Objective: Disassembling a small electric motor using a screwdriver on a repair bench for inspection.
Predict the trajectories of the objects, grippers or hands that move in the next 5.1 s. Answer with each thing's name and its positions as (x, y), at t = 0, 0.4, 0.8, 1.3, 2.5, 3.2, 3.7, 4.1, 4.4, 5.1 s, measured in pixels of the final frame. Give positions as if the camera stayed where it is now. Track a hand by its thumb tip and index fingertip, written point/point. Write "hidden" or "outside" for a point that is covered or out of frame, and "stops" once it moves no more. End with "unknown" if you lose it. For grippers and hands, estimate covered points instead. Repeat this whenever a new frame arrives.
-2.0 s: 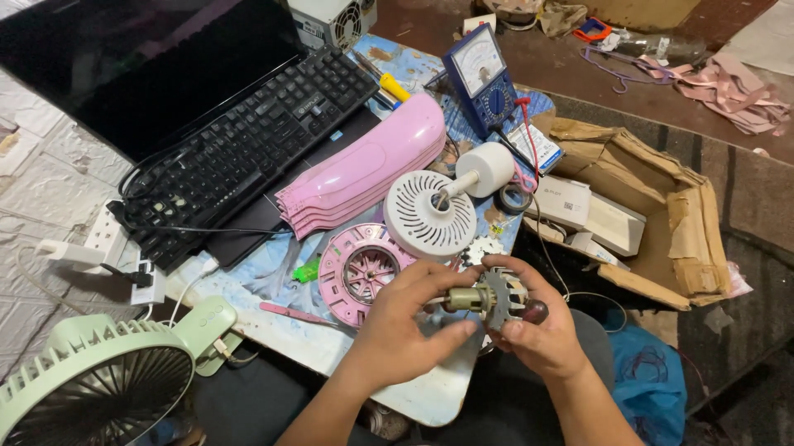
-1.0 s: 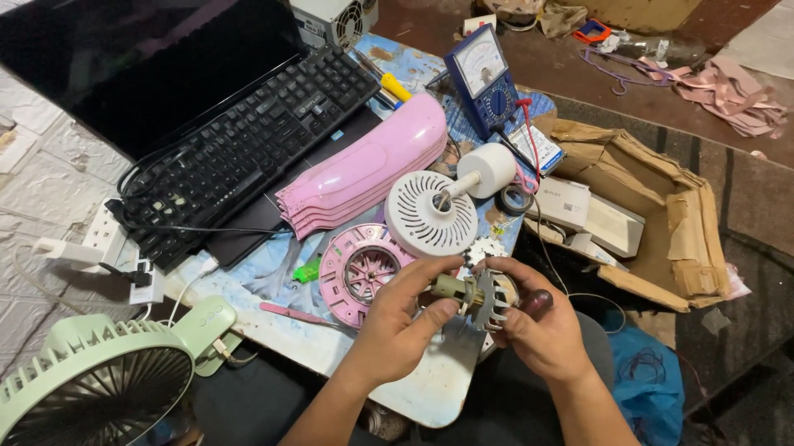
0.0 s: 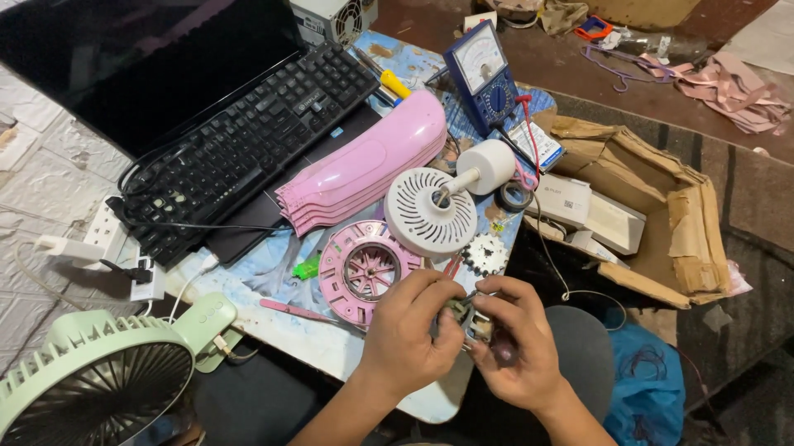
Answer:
screwdriver with translucent reddish handle: (504, 351) (499, 357) (496, 355) hidden (506, 351) (524, 360) (520, 370) (523, 361) (526, 346) (531, 321)
olive cylindrical motor shaft housing: (457, 310) (457, 303) (457, 298) (458, 291) (438, 296) (443, 307) (439, 324) (443, 325) (448, 316) (449, 297)
gray toothed metal stator plate: (470, 321) (473, 325) (471, 328) (475, 310) (465, 308) (476, 319) (473, 337) (478, 333) (479, 328) (478, 304)
tape-wrapped motor coil spool: (480, 326) (481, 335) (480, 331) (482, 316) (475, 313) (488, 326) (484, 342) (492, 337) (494, 326) (493, 298)
left hand: (447, 310)/(461, 294) (457, 316)/(473, 303) (456, 317)/(460, 304) (461, 303)/(464, 275) (464, 335)/(459, 269) (471, 351)/(459, 255) (474, 369)/(482, 309) (478, 371)/(480, 298) (469, 341)/(477, 303) (462, 304)/(461, 289)
right hand: (474, 344)/(475, 299) (469, 349)/(479, 318) (468, 344)/(474, 310) (490, 305)/(473, 290) (474, 344)/(487, 302) (491, 350)/(501, 309) (487, 362)/(493, 327) (496, 356)/(500, 318) (497, 341)/(500, 305) (499, 307)/(500, 276)

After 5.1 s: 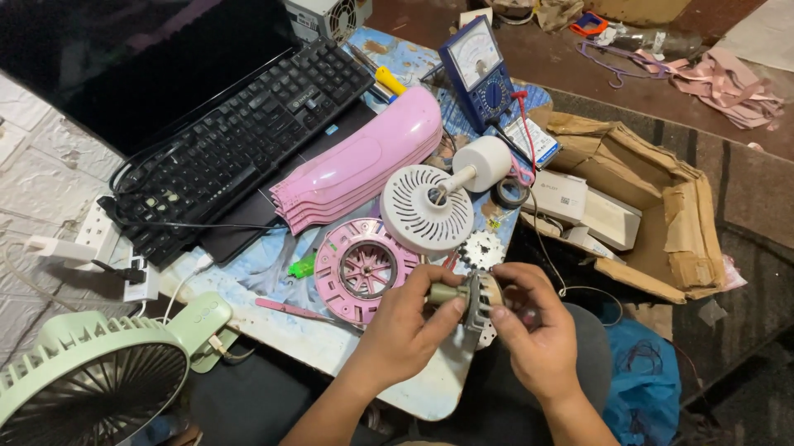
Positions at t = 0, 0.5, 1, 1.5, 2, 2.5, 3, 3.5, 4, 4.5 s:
screwdriver with translucent reddish handle: (527, 317) (555, 298) (562, 306) (552, 302) (542, 301) (533, 297) (526, 295) (528, 297) (535, 302) (540, 316)
olive cylindrical motor shaft housing: (445, 295) (440, 281) (437, 276) (441, 275) (439, 272) (443, 271) (444, 274) stops
gray toothed metal stator plate: (475, 301) (471, 275) (462, 268) (456, 260) (454, 258) (457, 256) (459, 257) (456, 257) (462, 266) (463, 273)
tape-wrapped motor coil spool: (490, 295) (482, 269) (471, 260) hidden hidden hidden hidden (465, 248) (472, 263) (476, 271)
left hand: (459, 302)/(458, 287) (452, 289)/(448, 269) (451, 284)/(444, 263) (453, 285)/(442, 266) (457, 285)/(441, 260) (458, 284)/(446, 260) (463, 284)/(449, 264) (452, 281)/(451, 261) (447, 282)/(449, 264) (443, 280)/(449, 260)
right hand: (496, 304)/(496, 273) (537, 280)/(529, 259) (686, 310)/(595, 275) (570, 299)/(571, 296) (563, 304)/(564, 301) (557, 287)/(554, 292) (538, 275)/(529, 290) (550, 279)/(538, 287) (561, 290)/(552, 299) (525, 285)/(518, 257)

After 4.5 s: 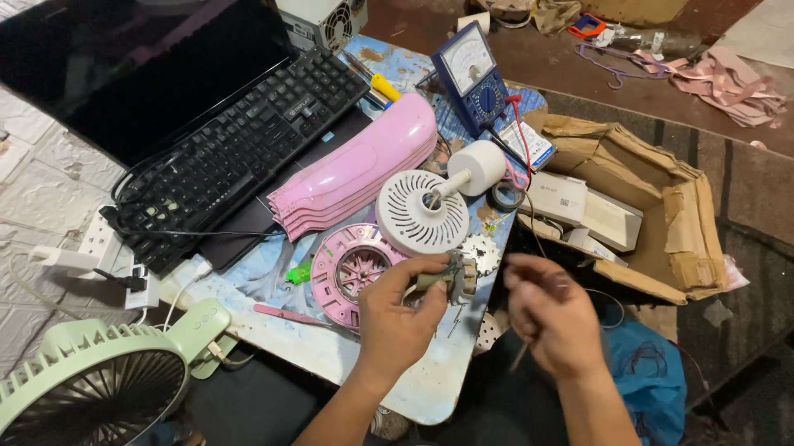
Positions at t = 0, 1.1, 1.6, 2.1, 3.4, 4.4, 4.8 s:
screwdriver with translucent reddish handle: (536, 320) (511, 292) (519, 299) (504, 307) (509, 304) (514, 317) (518, 317)
gray toothed metal stator plate: (457, 278) (476, 282) (485, 287) (471, 293) (470, 290) (463, 307) (464, 304)
tape-wrapped motor coil spool: (469, 275) (485, 283) (494, 287) (479, 293) (482, 290) (477, 309) (481, 306)
left hand: (436, 285)/(443, 264) (440, 283)/(446, 262) (434, 290)/(442, 267) (441, 295)/(445, 272) (457, 314)/(472, 252) (457, 337)/(465, 275) (456, 332)/(462, 274)
right hand: (520, 289)/(513, 261) (461, 308)/(479, 251) (473, 311)/(485, 257) (461, 318)/(473, 263) (470, 320)/(482, 253) (475, 332)/(478, 287) (481, 330)/(484, 281)

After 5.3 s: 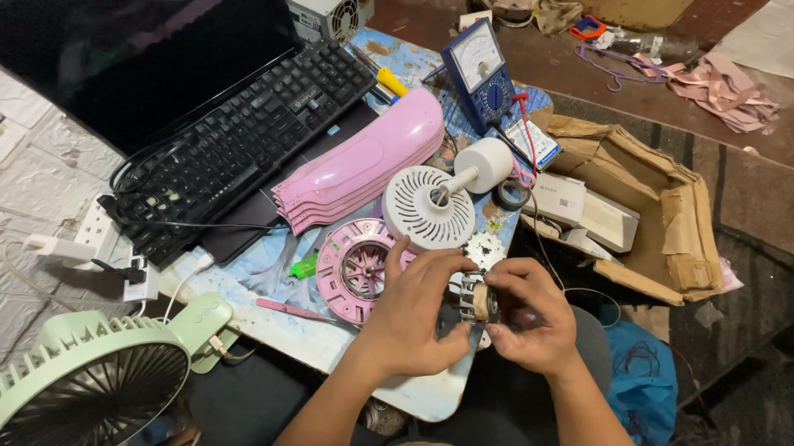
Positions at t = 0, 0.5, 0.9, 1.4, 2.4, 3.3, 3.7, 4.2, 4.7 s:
screwdriver with translucent reddish handle: (524, 317) (532, 327) (529, 317) (521, 293) (501, 292) (499, 306) (499, 310) (496, 312) (479, 315)
gray toothed metal stator plate: (468, 300) (462, 295) (455, 283) (452, 284) (444, 269) stops
tape-wrapped motor coil spool: (485, 302) (498, 302) (490, 288) (478, 274) (459, 279) (450, 287) (446, 290) (445, 294) (439, 297)
left hand: (467, 330)/(471, 269) (467, 322)/(465, 267) (456, 299)/(447, 241) (444, 295)/(451, 259) (407, 282)/(404, 267) (430, 302)/(428, 268) (420, 299)/(432, 302) (416, 300)/(426, 308) (425, 302)/(433, 309)
right hand: (488, 326)/(488, 278) (502, 326)/(502, 282) (491, 309)/(498, 271) (484, 286)/(481, 258) (466, 296)/(466, 267) (455, 310)/(469, 275) (455, 314)/(468, 284) (460, 313)/(466, 301) (441, 321)/(450, 278)

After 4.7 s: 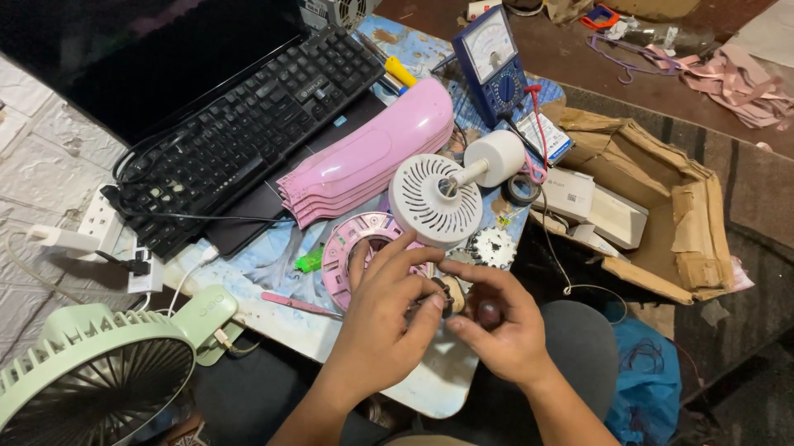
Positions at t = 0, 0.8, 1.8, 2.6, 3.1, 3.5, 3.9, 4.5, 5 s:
screwdriver with translucent reddish handle: (489, 313) (493, 314) (493, 315) (498, 317) (498, 328) (484, 332) (456, 356) (461, 373) (544, 345)
tape-wrapped motor coil spool: (449, 295) (460, 299) (461, 296) (462, 296) (459, 301) (456, 324) (438, 352) (426, 348) (428, 344)
left hand: (435, 301)/(443, 308) (445, 309)/(451, 313) (442, 296)/(457, 307) (436, 290)/(451, 305) (451, 322)/(439, 313) (446, 336)/(440, 327) (433, 366)/(416, 355) (417, 368)/(410, 360) (429, 361)/(418, 349)
right hand: (450, 319)/(460, 275) (465, 314)/(465, 288) (464, 312)/(468, 285) (463, 315)/(473, 281) (456, 321)/(463, 281) (442, 349)/(451, 298) (434, 367)/(442, 341) (436, 379)/(440, 359) (535, 342)/(549, 314)

